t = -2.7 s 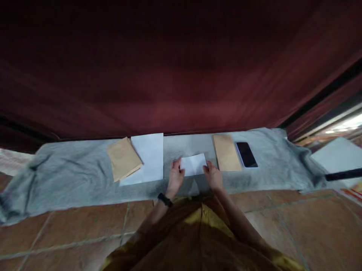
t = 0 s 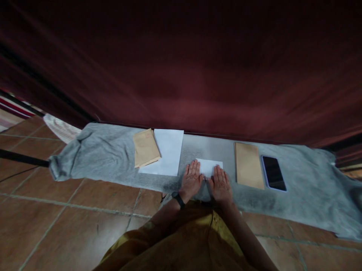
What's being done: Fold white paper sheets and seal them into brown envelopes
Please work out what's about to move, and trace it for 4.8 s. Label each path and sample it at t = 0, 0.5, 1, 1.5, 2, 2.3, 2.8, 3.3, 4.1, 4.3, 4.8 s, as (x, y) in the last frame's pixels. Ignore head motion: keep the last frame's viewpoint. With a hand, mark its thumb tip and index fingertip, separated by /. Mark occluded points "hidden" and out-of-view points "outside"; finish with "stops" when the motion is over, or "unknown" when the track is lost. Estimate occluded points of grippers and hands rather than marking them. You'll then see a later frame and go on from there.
left hand: (201, 175)/(199, 163) (212, 174)/(210, 163) (203, 164)/(205, 158) (204, 162)/(203, 163) (196, 157)/(196, 160) (196, 167)/(195, 157) (210, 174)/(210, 165) (205, 175)/(203, 163) (208, 196)/(211, 184) (208, 197)/(211, 187) (208, 195)/(208, 177)
right hand: (209, 179)/(214, 168) (215, 181)/(214, 169) (210, 179)/(215, 168) (201, 181)/(208, 167) (219, 168)/(215, 166) (220, 172)/(223, 164) (219, 173)/(220, 165) (210, 175)/(212, 164) (202, 175)/(197, 168) (199, 172)/(195, 165) (208, 177)/(205, 167)

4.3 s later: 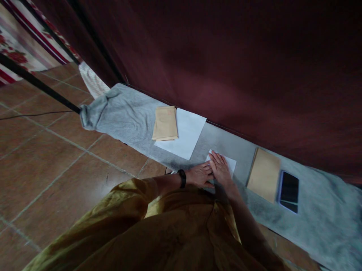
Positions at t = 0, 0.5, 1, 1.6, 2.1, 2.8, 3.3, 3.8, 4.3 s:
folded white paper sheet: (222, 165) (220, 162) (223, 164) (224, 164) (224, 165) (223, 165) (232, 158) (222, 171) (223, 165)
left hand: (214, 190)/(219, 181) (215, 188)/(219, 172) (215, 176)/(215, 162) (216, 164)/(215, 152) (215, 165)/(214, 152) (214, 158)/(212, 155) (219, 154)/(217, 153) (212, 160)/(209, 162) (210, 162)/(211, 156)
right hand: (211, 163)/(208, 156) (219, 172)/(218, 162) (224, 176)/(232, 167) (225, 175)/(232, 167) (221, 175)/(228, 167) (224, 178)/(232, 169) (230, 170)/(225, 163) (231, 165)/(228, 161) (217, 169)/(219, 160)

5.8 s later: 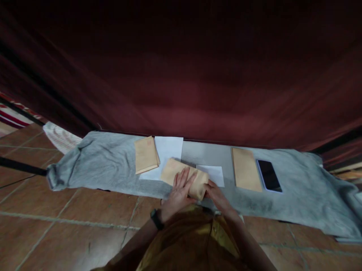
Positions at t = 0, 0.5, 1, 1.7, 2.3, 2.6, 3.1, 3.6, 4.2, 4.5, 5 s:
folded white paper sheet: (211, 175) (211, 175) (211, 175) (211, 175) (211, 175) (211, 175) (210, 174) (220, 167) (214, 175) (210, 176) hidden
brown envelope: (184, 178) (193, 183) (194, 183) (199, 187) (199, 185) (192, 181) (180, 177) (181, 177) (182, 178) (185, 177) (194, 178)
left hand: (196, 198)/(196, 175) (199, 201)/(202, 173) (203, 200)/(203, 173) (191, 202)/(195, 175) (199, 200)/(204, 176) (192, 193)/(193, 170) (180, 191)/(180, 169) (181, 191)/(181, 167) (182, 191)/(184, 166) (186, 190)/(188, 166) (193, 190)/(197, 166)

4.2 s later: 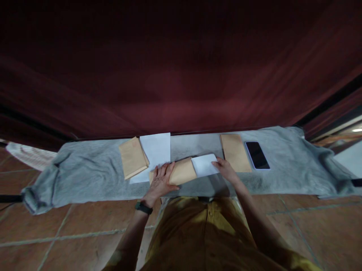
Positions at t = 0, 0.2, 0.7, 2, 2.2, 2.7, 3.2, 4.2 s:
brown envelope: (175, 174) (178, 172) (186, 172) (191, 162) (190, 161) (194, 157) (191, 158) (190, 158)
left hand: (176, 187)/(174, 163) (180, 185)/(178, 162) (186, 184)/(186, 161) (184, 178)/(179, 170) (198, 177)/(196, 177) (195, 172)/(192, 168) (183, 170)/(183, 161) (201, 155)/(199, 146)
right hand: (212, 163)/(212, 165) (207, 164)/(206, 169) (204, 169)/(205, 173) (208, 165)/(206, 166) (207, 166)/(205, 167) (208, 169)/(208, 172) (205, 172)/(201, 168) (201, 174)/(197, 169)

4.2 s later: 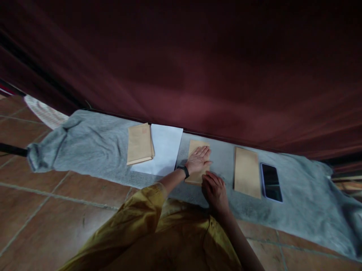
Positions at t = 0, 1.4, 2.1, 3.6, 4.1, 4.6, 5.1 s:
left hand: (211, 163)/(210, 151) (205, 196)/(210, 187) (200, 191)/(205, 185) (198, 190)/(203, 188) (205, 170)/(206, 161) (207, 162)/(210, 154) (194, 178)/(198, 170)
right hand: (206, 183)/(203, 177) (202, 170)/(199, 160) (205, 156)/(207, 147) (197, 175)/(192, 166) (199, 195)/(196, 183) (203, 186)/(197, 183) (203, 184)/(199, 180)

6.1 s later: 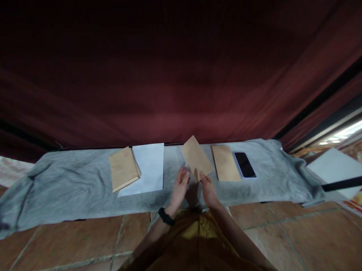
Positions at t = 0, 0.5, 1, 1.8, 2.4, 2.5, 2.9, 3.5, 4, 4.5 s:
brown envelope: (197, 159) (192, 167) stops
left hand: (188, 175)/(185, 167) (188, 186)/(186, 174) (197, 172)/(196, 162) (202, 171)/(203, 162) (201, 192)/(207, 180) (202, 197)/(207, 184) (204, 203)/(205, 191) (203, 202)/(207, 189) (204, 207)/(203, 193) (196, 207)/(195, 190)
right hand: (200, 174)/(193, 172) (199, 185)/(195, 186) (194, 197)/(192, 184) (200, 195)/(195, 192) (207, 189)/(204, 196) (210, 187)/(206, 195) (197, 183)/(193, 178) (191, 163)/(193, 155) (199, 188)/(198, 175) (203, 201)/(203, 185)

